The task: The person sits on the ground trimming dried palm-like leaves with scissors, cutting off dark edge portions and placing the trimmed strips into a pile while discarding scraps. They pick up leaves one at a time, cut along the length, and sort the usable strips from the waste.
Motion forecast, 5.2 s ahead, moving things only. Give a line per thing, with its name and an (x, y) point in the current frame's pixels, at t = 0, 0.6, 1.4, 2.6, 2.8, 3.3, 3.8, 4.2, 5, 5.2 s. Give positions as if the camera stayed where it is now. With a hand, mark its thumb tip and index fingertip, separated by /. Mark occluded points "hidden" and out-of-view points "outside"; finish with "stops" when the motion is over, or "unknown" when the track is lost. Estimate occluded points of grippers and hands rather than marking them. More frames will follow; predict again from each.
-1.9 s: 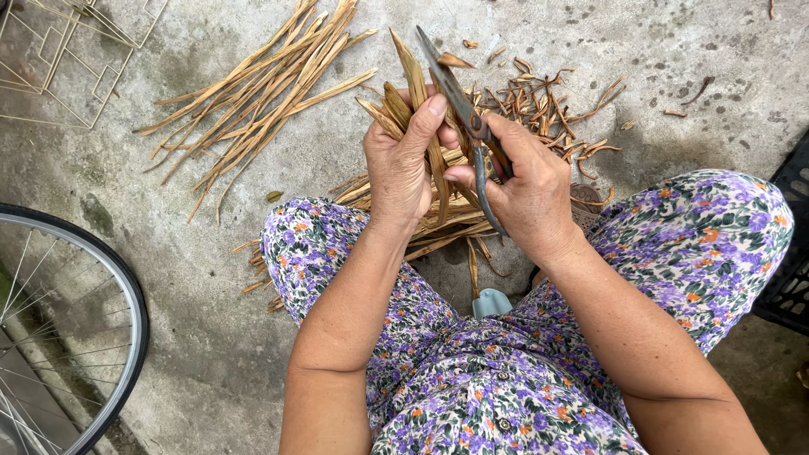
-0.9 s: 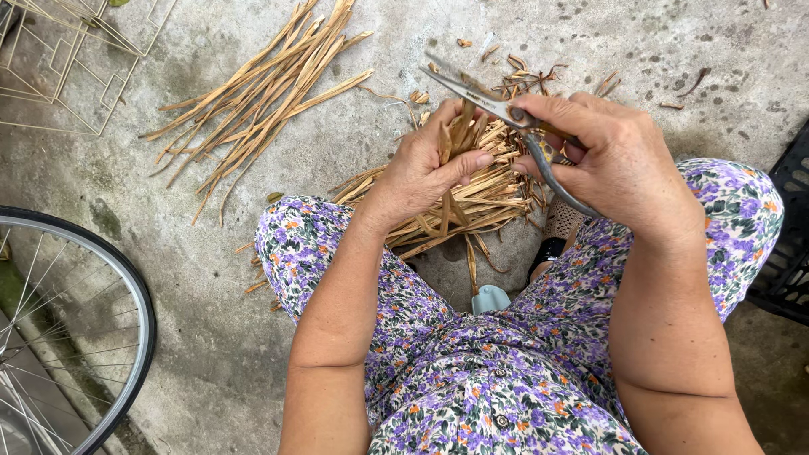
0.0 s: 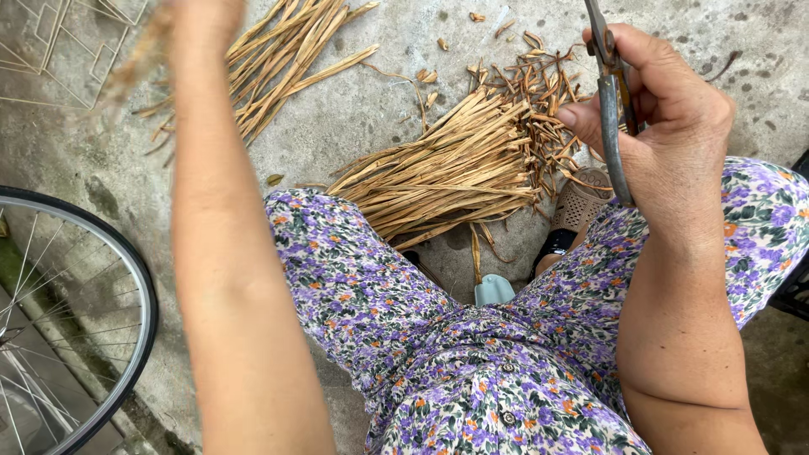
large metal scissors: (609, 70) (633, 102) (629, 72) (648, 39) (652, 39) (646, 41) (506, 95) (492, 99) (593, 82) (614, 74)
bunch of dried leaf strips: hidden hidden (414, 70) (476, 89) (481, 98) (474, 92) (415, 85) (413, 87) (444, 92) (479, 87)
right hand: (559, 114)/(599, 33) (584, 108)/(621, 100) (574, 106)/(625, 32) (560, 98)/(614, 17) (561, 95)/(619, 20) (555, 91)/(615, 32) (461, 157)/(511, 63) (451, 159)/(496, 77) (515, 103)/(557, 66) (525, 107)/(578, 56)

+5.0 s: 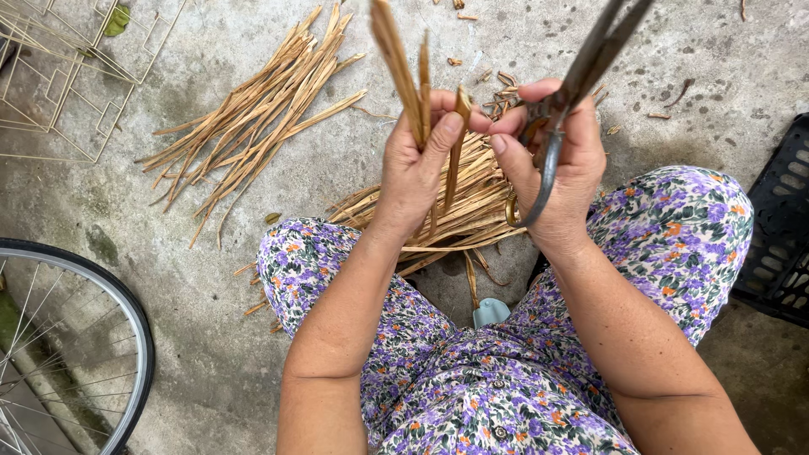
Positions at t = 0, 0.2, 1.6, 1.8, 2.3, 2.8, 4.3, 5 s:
large metal scissors: (556, 111) (572, 103) (488, 121) (485, 121) (509, 101) (527, 105) (508, 109) (554, 103)
bunch of dried leaf strips: (427, 126) (458, 120) (427, 122) (425, 122) (427, 123) (430, 124) (424, 125) (490, 131)
left hand: (457, 119)/(465, 106) (484, 131)/(491, 113) (451, 122)/(453, 107) (452, 121)/(454, 108) (454, 123)/(454, 113) (452, 123)/(454, 112) (446, 119)/(458, 118) (508, 156)/(494, 120)
right hand: (491, 133)/(524, 100) (500, 135)/(540, 91) (445, 166)/(485, 100) (447, 167)/(478, 111) (469, 138)/(487, 108) (475, 139)/(498, 94) (466, 143)/(487, 108) (496, 127)/(536, 87)

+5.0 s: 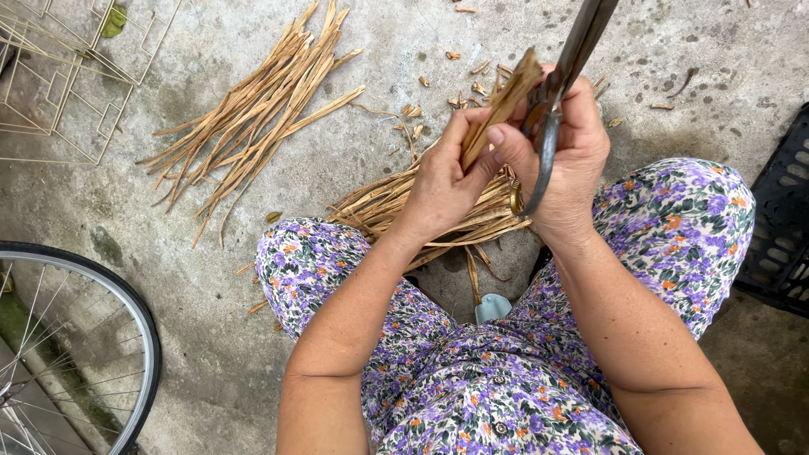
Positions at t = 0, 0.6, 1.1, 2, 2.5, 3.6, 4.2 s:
large metal scissors: (551, 97) (526, 103) (515, 104) (538, 95) (537, 90) (462, 127) (484, 121)
bunch of dried leaf strips: (487, 126) (451, 142) (427, 117) (430, 133) (454, 134) (416, 131) (410, 133)
left hand: (506, 152)/(492, 116) (456, 128)/(464, 115) (445, 121)/(443, 108) (446, 126)/(444, 117) (473, 140)/(465, 126) (429, 106)/(429, 94) (422, 105)/(434, 91)
right hand: (492, 123)/(532, 81) (478, 141)/(495, 88) (479, 158)/(503, 83) (491, 139)/(514, 83) (478, 132)/(511, 84) (434, 173)/(455, 119) (450, 164)/(476, 107)

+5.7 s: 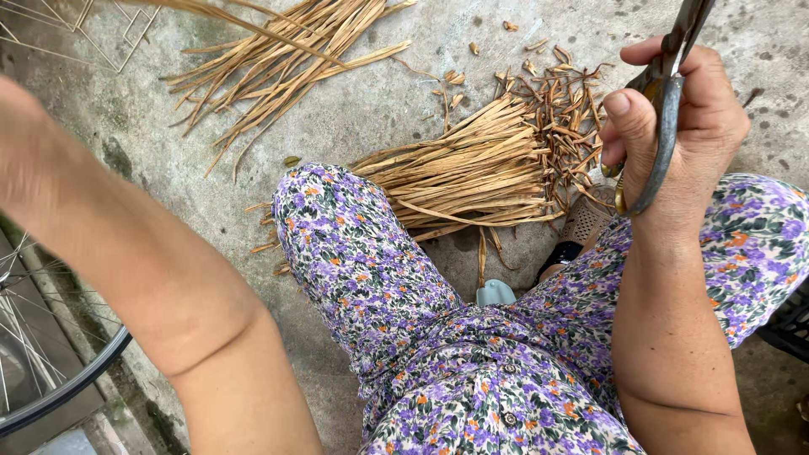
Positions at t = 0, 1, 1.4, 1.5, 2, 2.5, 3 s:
large metal scissors: (667, 70) (700, 94) (697, 77) (690, 79) (677, 75) (750, 47) (718, 62)
bunch of dried leaf strips: hidden hidden (452, 140) (450, 139) (459, 81) (532, 85) (548, 139)
left hand: (94, 19)/(106, 37) (470, 126)/(466, 115) (460, 139)/(462, 129) (459, 138)/(464, 129) (472, 72)/(468, 78) (530, 94)/(552, 77) (543, 137)/(565, 124)
right hand: (611, 83)/(633, 65) (649, 86)/(664, 78) (640, 93)/(657, 77) (637, 95)/(653, 77) (626, 91)/(643, 63) (642, 88)/(707, 26) (614, 110)/(670, 40)

